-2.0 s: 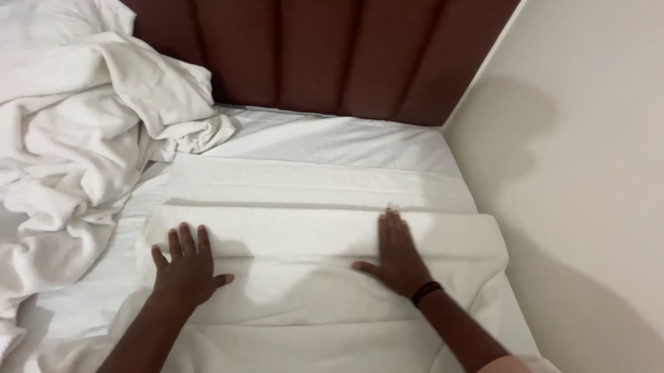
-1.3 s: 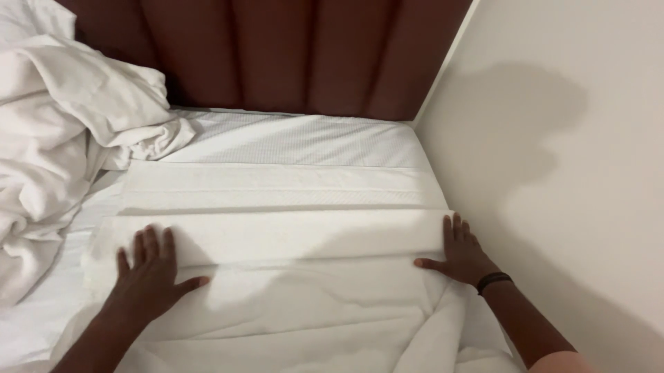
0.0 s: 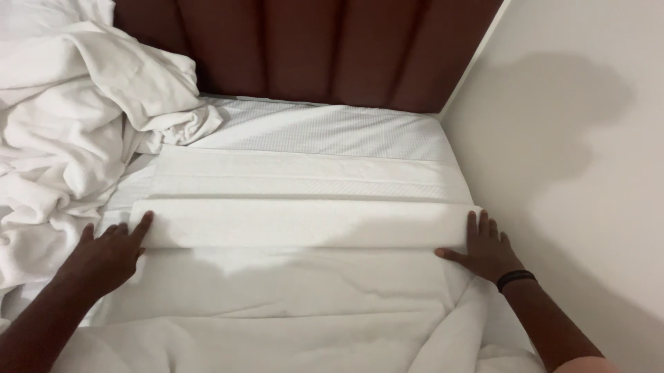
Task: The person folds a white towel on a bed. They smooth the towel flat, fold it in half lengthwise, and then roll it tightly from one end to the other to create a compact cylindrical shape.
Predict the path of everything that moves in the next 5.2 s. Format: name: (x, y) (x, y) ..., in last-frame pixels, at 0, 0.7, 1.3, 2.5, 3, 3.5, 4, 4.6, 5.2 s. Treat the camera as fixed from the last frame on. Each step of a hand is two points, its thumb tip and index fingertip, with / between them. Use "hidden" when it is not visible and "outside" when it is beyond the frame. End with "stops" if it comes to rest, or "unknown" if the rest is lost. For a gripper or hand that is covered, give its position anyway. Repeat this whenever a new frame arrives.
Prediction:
left hand: (143, 252)/(147, 216) (251, 269)/(264, 258) (261, 266)/(262, 256) (199, 252)/(190, 254) (267, 256)/(254, 211) (178, 240)/(131, 202) (226, 252)/(195, 200) (225, 249)/(190, 208) (221, 250)/(188, 210)
right hand: (438, 255)/(475, 211) (296, 270)/(280, 254) (442, 255)/(430, 251) (489, 249)/(488, 255) (486, 255)/(490, 263) (495, 258)/(498, 260) (342, 239)/(363, 202) (336, 238)/(366, 203) (440, 246)/(478, 211)

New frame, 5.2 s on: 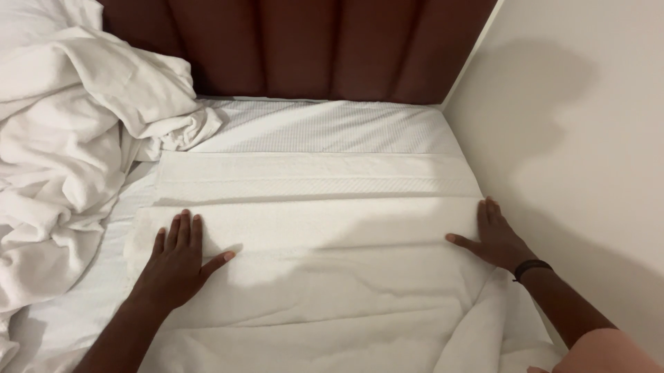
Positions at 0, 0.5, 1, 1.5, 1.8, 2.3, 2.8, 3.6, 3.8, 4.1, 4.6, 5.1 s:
left hand: (229, 256)/(192, 216) (316, 241)/(288, 197) (337, 251)/(318, 206) (194, 253)/(164, 215) (211, 238)/(164, 211) (212, 236)/(165, 212) (210, 240)/(163, 215) (389, 243)/(368, 205) (331, 241)/(309, 201) (209, 239)/(179, 204) (225, 256)/(196, 211) (229, 253)/(221, 211)
right hand: (449, 239)/(485, 202) (442, 245)/(483, 200) (439, 244)/(480, 199) (439, 247)/(484, 201) (380, 265)/(408, 198) (293, 264)/(321, 204) (443, 244)/(476, 200) (441, 243)/(487, 204) (441, 243)/(486, 203) (441, 243)/(485, 204) (378, 247)/(410, 191) (293, 244)/(290, 210)

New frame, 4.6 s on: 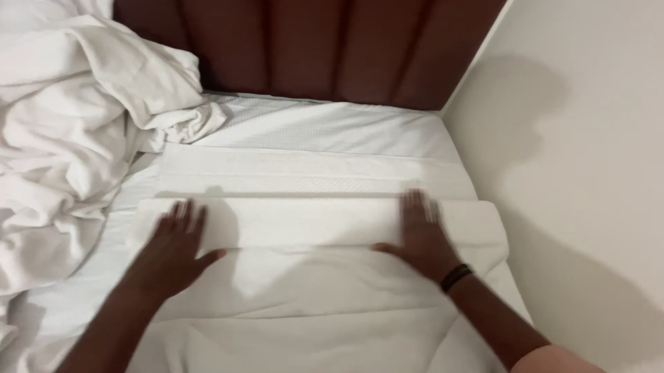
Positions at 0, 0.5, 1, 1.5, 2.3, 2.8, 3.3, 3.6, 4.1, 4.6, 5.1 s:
left hand: (222, 250)/(195, 204) (226, 247)/(220, 205) (222, 246)/(220, 207) (319, 250)/(297, 205) (255, 239)/(233, 203) (184, 241)/(150, 208) (184, 239)/(151, 209) (188, 239)/(153, 209) (187, 240)/(152, 208) (309, 233)/(273, 186) (346, 237)/(322, 193)
right hand: (375, 247)/(408, 193) (292, 241)/(290, 207) (414, 249)/(436, 206) (436, 249)/(480, 210) (434, 247)/(477, 210) (435, 248)/(478, 211) (293, 283)/(316, 204) (306, 262)/(337, 199) (424, 251)/(464, 200) (436, 249)/(479, 205) (436, 247)/(479, 203)

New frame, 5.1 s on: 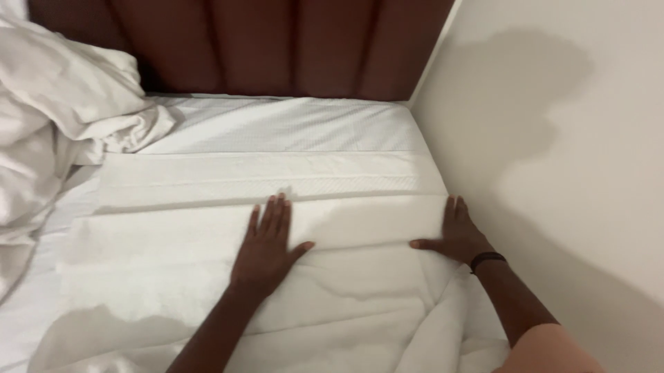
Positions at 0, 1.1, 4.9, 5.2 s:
white towel: (264, 261) (264, 261) hidden (268, 279)
left hand: (312, 245)/(285, 201) (156, 242)/(112, 214) unknown
right hand: (411, 246)/(453, 197) (283, 313)/(297, 229) unknown

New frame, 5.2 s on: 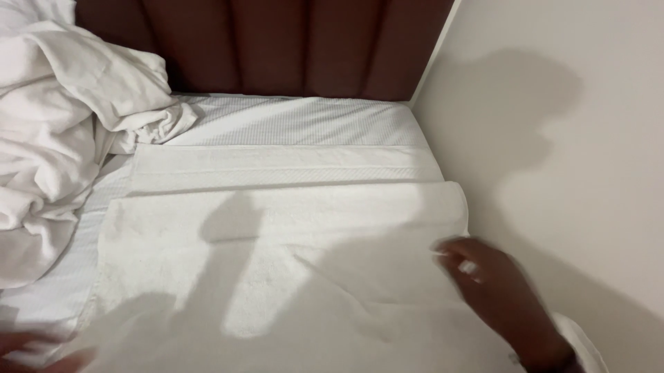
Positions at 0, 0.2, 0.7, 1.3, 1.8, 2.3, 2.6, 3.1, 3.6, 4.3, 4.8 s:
white towel: (282, 259) (282, 259) (277, 255) (277, 262) (281, 266) (282, 233) stops
right hand: (448, 263)/(447, 254) (414, 251)/(419, 243) (460, 258)/(479, 258) (477, 274)/(500, 275) (498, 245)/(511, 250) (491, 185)/(493, 189) (462, 198)/(461, 197) (464, 197)/(465, 194) (350, 197)/(351, 187) (339, 191)/(345, 172) (333, 197)/(347, 174)

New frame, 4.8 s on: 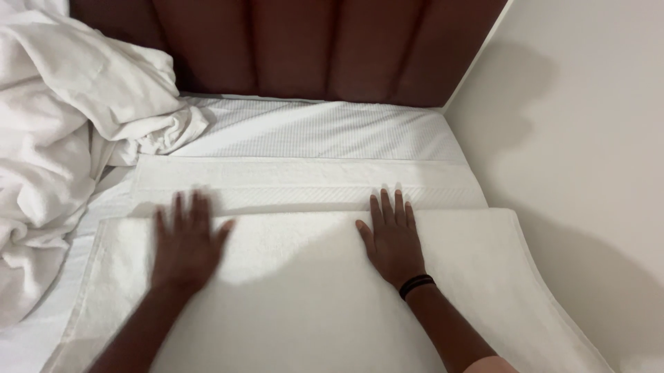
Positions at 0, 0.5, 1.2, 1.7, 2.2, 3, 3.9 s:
left hand: (232, 223)/(205, 191) (213, 262)/(186, 214) (200, 258)/(150, 226) (200, 257)/(151, 224) (196, 261)/(149, 226) (400, 255)/(374, 213) (174, 252)/(135, 220)
right hand: (360, 224)/(377, 196) (362, 225)/(379, 198) (279, 248)/(326, 208) (276, 268)/(303, 218) (445, 252)/(483, 209) (435, 249)/(476, 206) (379, 273)/(418, 209)

